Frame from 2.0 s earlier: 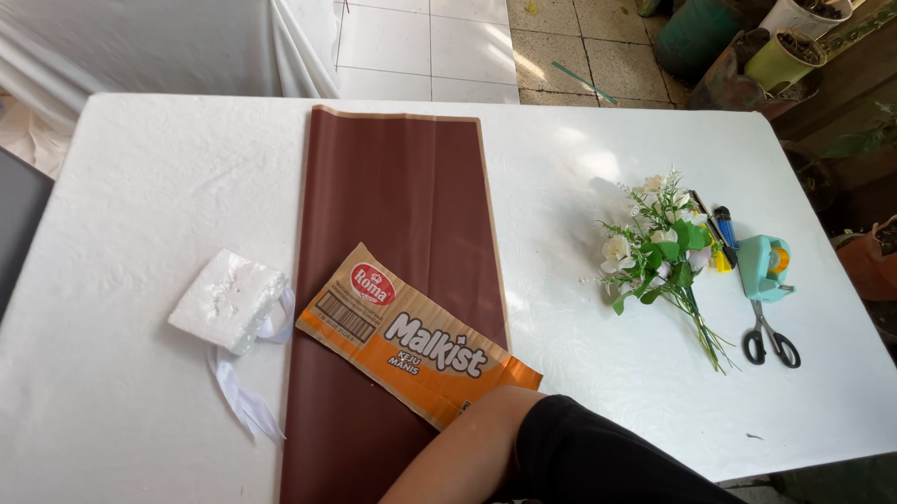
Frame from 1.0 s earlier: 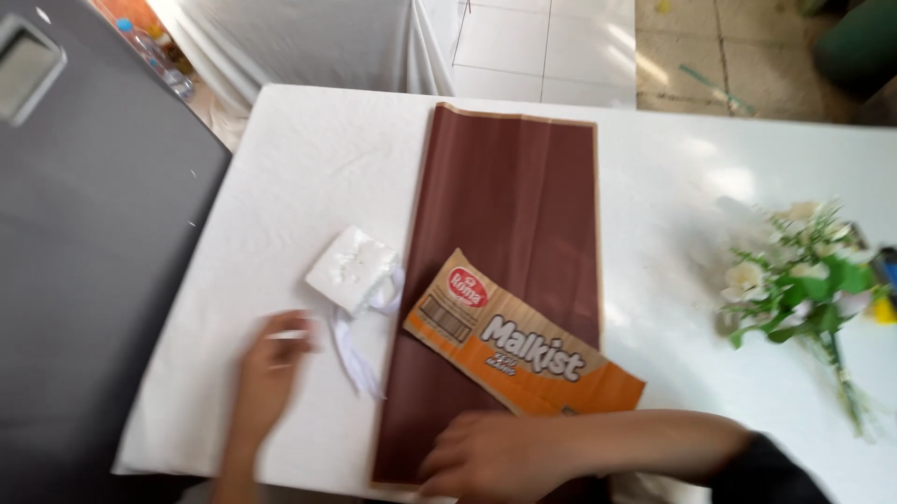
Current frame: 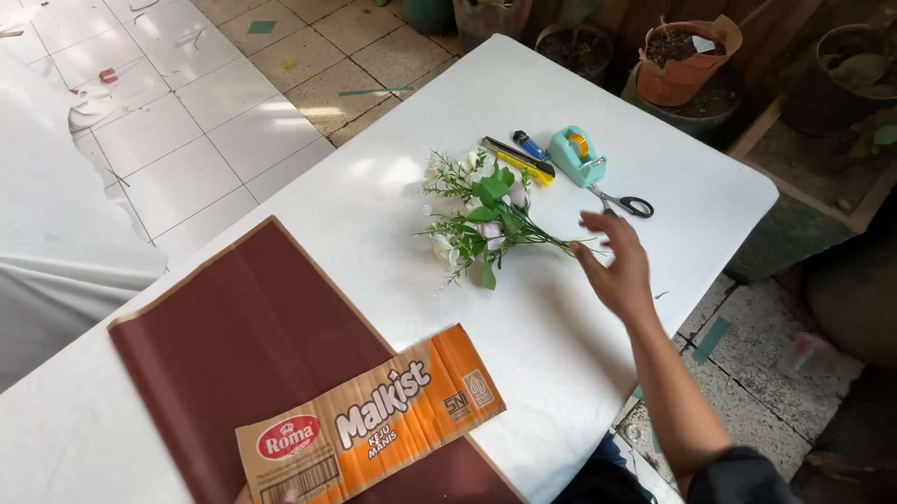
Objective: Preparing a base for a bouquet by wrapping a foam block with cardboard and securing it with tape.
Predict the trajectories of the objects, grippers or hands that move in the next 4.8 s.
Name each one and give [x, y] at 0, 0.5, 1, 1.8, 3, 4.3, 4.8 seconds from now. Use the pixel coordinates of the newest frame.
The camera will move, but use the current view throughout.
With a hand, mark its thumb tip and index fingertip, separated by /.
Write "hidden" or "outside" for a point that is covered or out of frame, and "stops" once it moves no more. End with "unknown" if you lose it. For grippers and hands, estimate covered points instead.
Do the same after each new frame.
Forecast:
white foam block: outside outside outside [362, 330] [362, 330] [337, 314] [263, 386]
bunch of artificial flowers: [484, 217] [496, 151] [457, 199] stops
yellow utility knife: [521, 161] [521, 161] [520, 148] [473, 245] [498, 246] [537, 187] [483, 247]
white satin ribbon: outside outside outside outside [157, 470] stops
right hand: [572, 245]/[582, 215] [514, 208]/[503, 212] [534, 164]/[545, 135] [473, 259]/[494, 261] [501, 252]/[514, 249] [549, 196]/[551, 176] [495, 259]/[509, 245]

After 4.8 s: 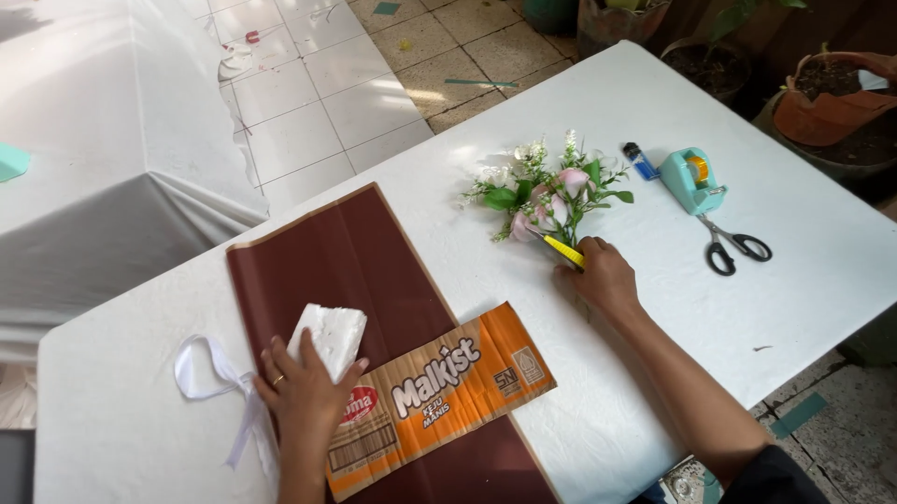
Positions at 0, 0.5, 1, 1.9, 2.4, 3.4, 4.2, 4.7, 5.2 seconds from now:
white foam block: [328, 340] [325, 336] [325, 336] [325, 336] [320, 329] [523, 180] [473, 313] [379, 400] [388, 423]
orange Malkist cardboard strip: [435, 396] [435, 396] [435, 396] [435, 396] [435, 396] [358, 348] [315, 326] [383, 340] [401, 346]
yellow utility knife: [561, 249] [477, 299] [416, 383] stops
roll of clear packing tape: hidden outside outside [103, 343] [204, 487] outside stops
left hand: [363, 361]/[302, 332] [355, 379]/[294, 356] [355, 375]/[291, 354] [156, 343]/[144, 343] [272, 496]/[264, 491] [280, 418]/[288, 399] [227, 436]/[229, 419] [340, 455]/[330, 423] [356, 470]/[353, 428]
right hand: [564, 266]/[581, 255] [630, 237]/[638, 224] unknown

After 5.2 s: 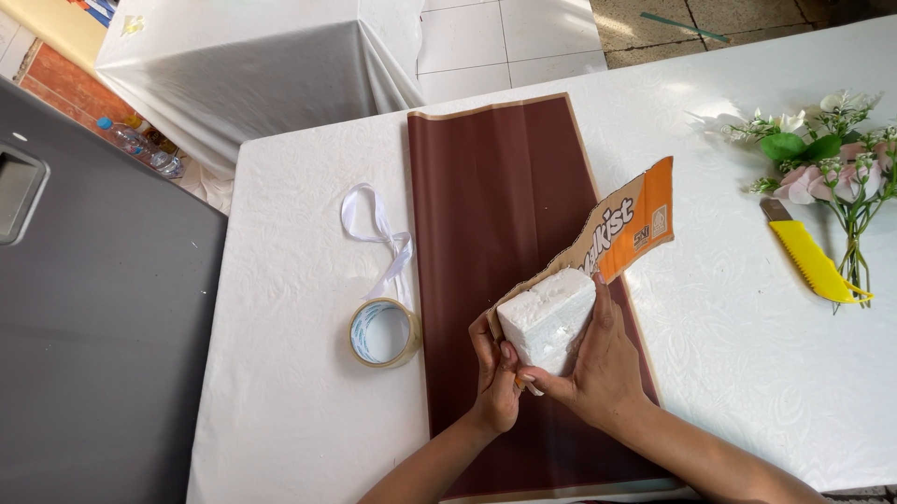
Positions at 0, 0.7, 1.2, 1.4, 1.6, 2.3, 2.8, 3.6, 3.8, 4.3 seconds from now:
white foam block: [548, 319] [526, 332] [505, 312] [508, 303] [507, 299] [511, 297] [527, 316] [557, 333] [557, 314] [535, 308]
orange Malkist cardboard strip: [586, 255] [606, 268] [619, 253] [576, 268] [603, 287] [613, 307] [614, 276] [647, 282] [631, 276] [609, 266]
left hand: [507, 347]/[506, 311] [539, 367]/[510, 324] [496, 324]/[489, 294] [488, 293]/[496, 286] [490, 287]/[500, 290] [491, 286]/[508, 288] [513, 326]/[509, 283] [560, 371]/[543, 318] [552, 360]/[528, 298] [544, 351]/[503, 303]
right hand: [521, 375]/[603, 278] [551, 360]/[591, 301] [539, 373]/[563, 310] [541, 333]/[549, 314] [559, 294]/[551, 288] [558, 296]/[551, 288] [553, 339]/[576, 294] [575, 340]/[589, 297] [574, 322]/[610, 292] [555, 326]/[580, 325]

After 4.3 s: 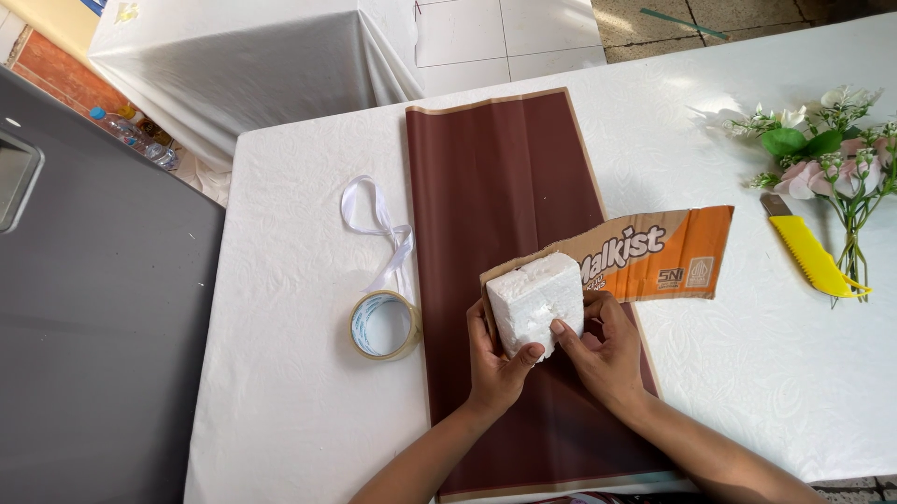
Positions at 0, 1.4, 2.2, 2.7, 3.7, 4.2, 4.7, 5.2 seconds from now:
white foam block: [537, 304] [545, 304] [566, 302] [564, 312] [529, 304] [551, 292] [540, 300] [537, 303]
orange Malkist cardboard strip: [611, 262] [613, 241] [608, 243] [619, 237] [593, 274] [613, 281] [603, 279] [599, 278]
left hand: [546, 347]/[505, 298] [560, 350]/[514, 300] [503, 328]/[513, 303] [541, 352]/[515, 325] [521, 305]/[515, 295] [553, 342]/[543, 298] [527, 335]/[524, 280] [523, 329]/[530, 302]
right hand: [557, 321]/[581, 321] [562, 323]/[589, 317] [579, 324]/[616, 299] [584, 325]/[620, 304] [533, 367]/[561, 276] [554, 342]/[576, 276] [548, 345]/[556, 282] [552, 342]/[549, 289]

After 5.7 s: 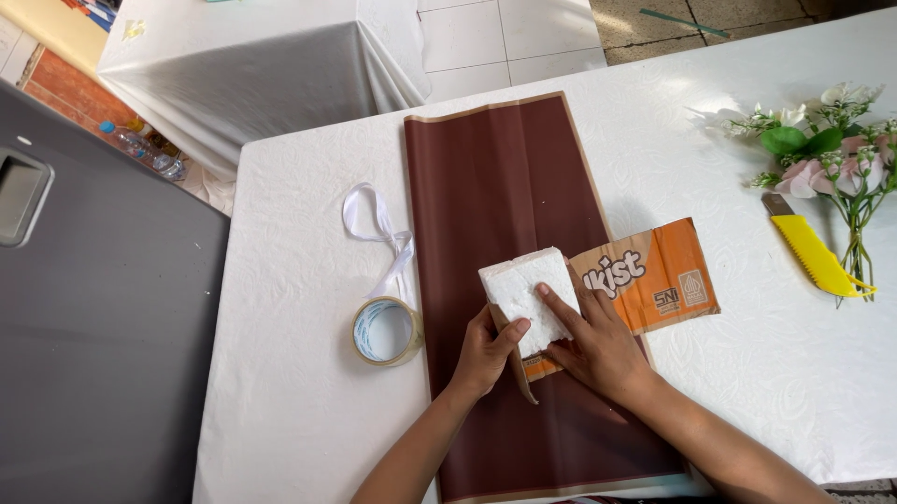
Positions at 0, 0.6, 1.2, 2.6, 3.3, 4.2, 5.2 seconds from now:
white foam block: [531, 300] [526, 279] [532, 280] [542, 295] stops
orange Malkist cardboard strip: [605, 288] [595, 334] [598, 320] [597, 348] stops
roll of clear packing tape: [387, 332] [387, 332] [381, 327] [608, 289] [605, 309] [640, 308] [597, 324]
left hand: [535, 316]/[529, 309] [522, 304]/[509, 293] [503, 294]/[490, 280] [559, 317]/[549, 296] [548, 333]/[558, 339] [601, 335]/[584, 303] [504, 337]/[504, 337]
right hand: [546, 341]/[539, 285] [465, 327]/[457, 329] [409, 336]/[418, 355] [591, 345]/[611, 334] [580, 363]/[611, 351] [602, 355]/[632, 349] [560, 371]/[599, 343]

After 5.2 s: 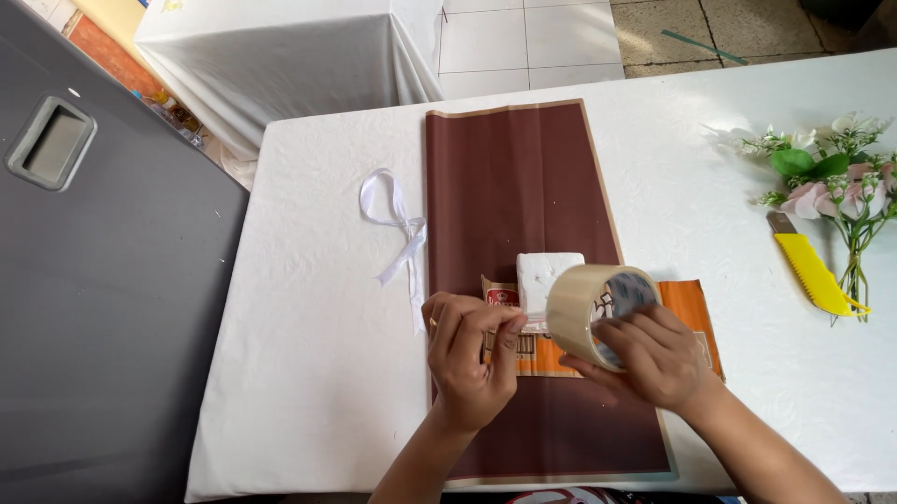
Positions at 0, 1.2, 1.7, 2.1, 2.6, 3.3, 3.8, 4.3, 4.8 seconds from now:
white foam block: [548, 284] [548, 284] [548, 284] [586, 309] [614, 320] [645, 324] [646, 326] [652, 326] [636, 324]
orange Malkist cardboard strip: [596, 343] [596, 343] [596, 343] [622, 344] [650, 354] [686, 354] [688, 357] [693, 359] [669, 362]
roll of clear packing tape: [603, 316] [556, 265] [566, 266] [574, 273] [587, 284] [607, 287] [609, 289] [611, 290] [603, 283]
left hand: [516, 315]/[516, 315] [458, 293]/[459, 295] [482, 295]/[482, 298] [502, 301]/[498, 304] [532, 315]/[530, 315] [553, 329]/[539, 327] [600, 350]/[544, 308] [576, 340]/[546, 295] [556, 327]/[502, 277]
right hand: [562, 360]/[603, 334] [526, 254]/[540, 241] [539, 257]/[551, 237] [546, 261]/[558, 240] [552, 273]/[561, 252] [569, 275]/[575, 250] [566, 280]/[583, 251] [564, 284]/[584, 253] [567, 272]/[573, 251]

